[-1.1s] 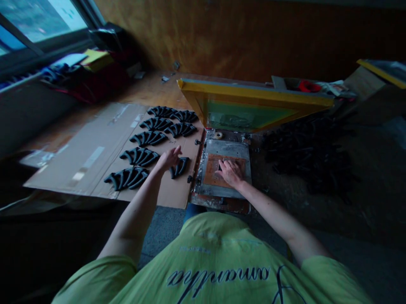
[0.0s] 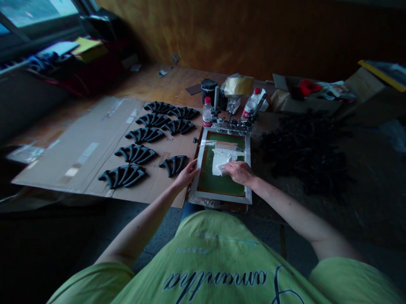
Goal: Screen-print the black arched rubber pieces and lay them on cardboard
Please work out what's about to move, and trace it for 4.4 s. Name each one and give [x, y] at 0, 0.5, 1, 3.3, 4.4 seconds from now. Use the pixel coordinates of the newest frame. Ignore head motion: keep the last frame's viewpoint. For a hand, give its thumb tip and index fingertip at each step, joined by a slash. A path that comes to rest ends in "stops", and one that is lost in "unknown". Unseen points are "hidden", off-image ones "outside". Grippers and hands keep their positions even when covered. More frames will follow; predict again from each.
green mesh printing screen frame: [223, 165] [223, 165] [234, 149] [248, 108] [224, 165]
small clear squeegee: [224, 165] [225, 165] [233, 126] hidden [224, 161]
left hand: [201, 170]/[198, 160] [201, 169]/[198, 161] [188, 129]/[196, 137] [184, 101]/[197, 107] [200, 168]/[198, 163]
right hand: [229, 169]/[225, 170] [225, 171]/[222, 169] [260, 139]/[260, 140] [226, 169]/[220, 164] [228, 169]/[227, 169]

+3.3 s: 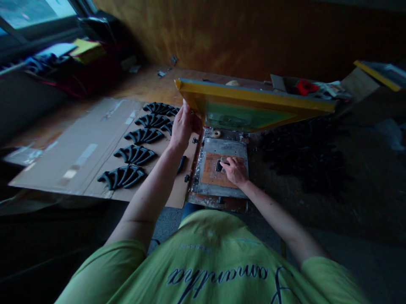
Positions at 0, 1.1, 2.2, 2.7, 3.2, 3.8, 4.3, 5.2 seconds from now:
green mesh printing screen frame: [246, 107] [223, 164] [249, 103] [249, 103] [249, 103] [249, 103] [249, 103] [245, 105]
fan of nested black rubber pieces: [177, 163] [177, 163] [177, 163] [177, 163] [177, 163] [173, 163] [176, 145] [179, 143]
black arched rubber piece: [165, 166] [165, 166] [165, 166] [165, 166] [165, 166] [161, 166] [165, 145] [168, 144]
black arched rubber piece: [158, 170] [158, 170] [158, 170] [158, 170] [158, 170] [156, 170] [159, 147] [164, 144]
black arched rubber piece: [219, 165] hidden [220, 166] [184, 177] [153, 177] [151, 176] [155, 150] [159, 145]
black arched rubber piece: hidden hidden hidden hidden hidden [261, 171] [261, 170] [219, 164]
left hand: [183, 100]/[196, 107] [200, 168]/[198, 163] [198, 125]/[205, 127] [182, 165]/[183, 170] [162, 174]/[164, 182] [182, 169]/[173, 167] [183, 155]/[179, 152] [185, 106]/[197, 114]
right hand: [225, 168]/[219, 164] [228, 168]/[226, 168] [231, 166]/[234, 167] [247, 160]/[246, 160] [271, 164]/[266, 164] [266, 171]/[262, 168] [267, 170]/[261, 168] [227, 167]/[222, 164]

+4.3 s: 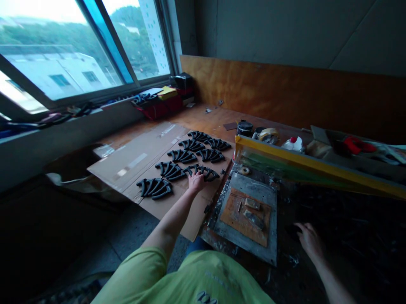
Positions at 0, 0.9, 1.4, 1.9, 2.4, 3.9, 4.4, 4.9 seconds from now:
green mesh printing screen frame: [301, 169] [287, 161] [249, 210] [247, 209] [248, 209] [283, 155] [283, 156] hidden
small clear squeegee: hidden hidden [256, 189] [251, 209] [256, 187] hidden hidden [255, 189]
black arched rubber piece: [292, 229] [243, 206] hidden hidden hidden hidden [205, 206] [205, 206]
black arched rubber piece: hidden hidden hidden hidden hidden [307, 219] [243, 207] hidden
left hand: [209, 183]/[205, 178] [228, 148]/[236, 154] [226, 198]/[223, 188] [225, 197]/[223, 191] [228, 196]/[225, 188] unknown
right hand: [301, 232]/[293, 227] [252, 213]/[246, 206] [258, 194]/[263, 183] [253, 216]/[251, 217] [257, 191]/[259, 177] [300, 222]/[301, 218] [251, 213]/[244, 205] [260, 193]/[264, 182]

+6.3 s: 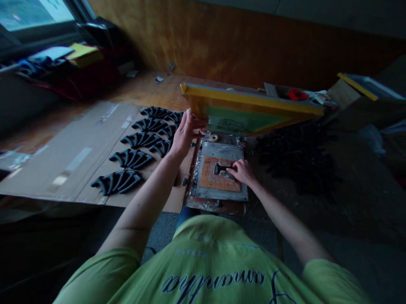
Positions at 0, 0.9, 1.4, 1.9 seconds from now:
green mesh printing screen frame: [244, 111] [251, 110] [251, 110] [226, 167]
black arched rubber piece: [218, 169] [164, 176] stops
black arched rubber piece: hidden [273, 169] [218, 168] hidden
left hand: [187, 113]/[198, 116] [172, 177]/[171, 183] [186, 124]/[194, 128] [196, 157]/[198, 156]
right hand: [231, 166]/[235, 167] [273, 169]/[278, 165] [227, 173]/[220, 168] [250, 151]/[250, 144]

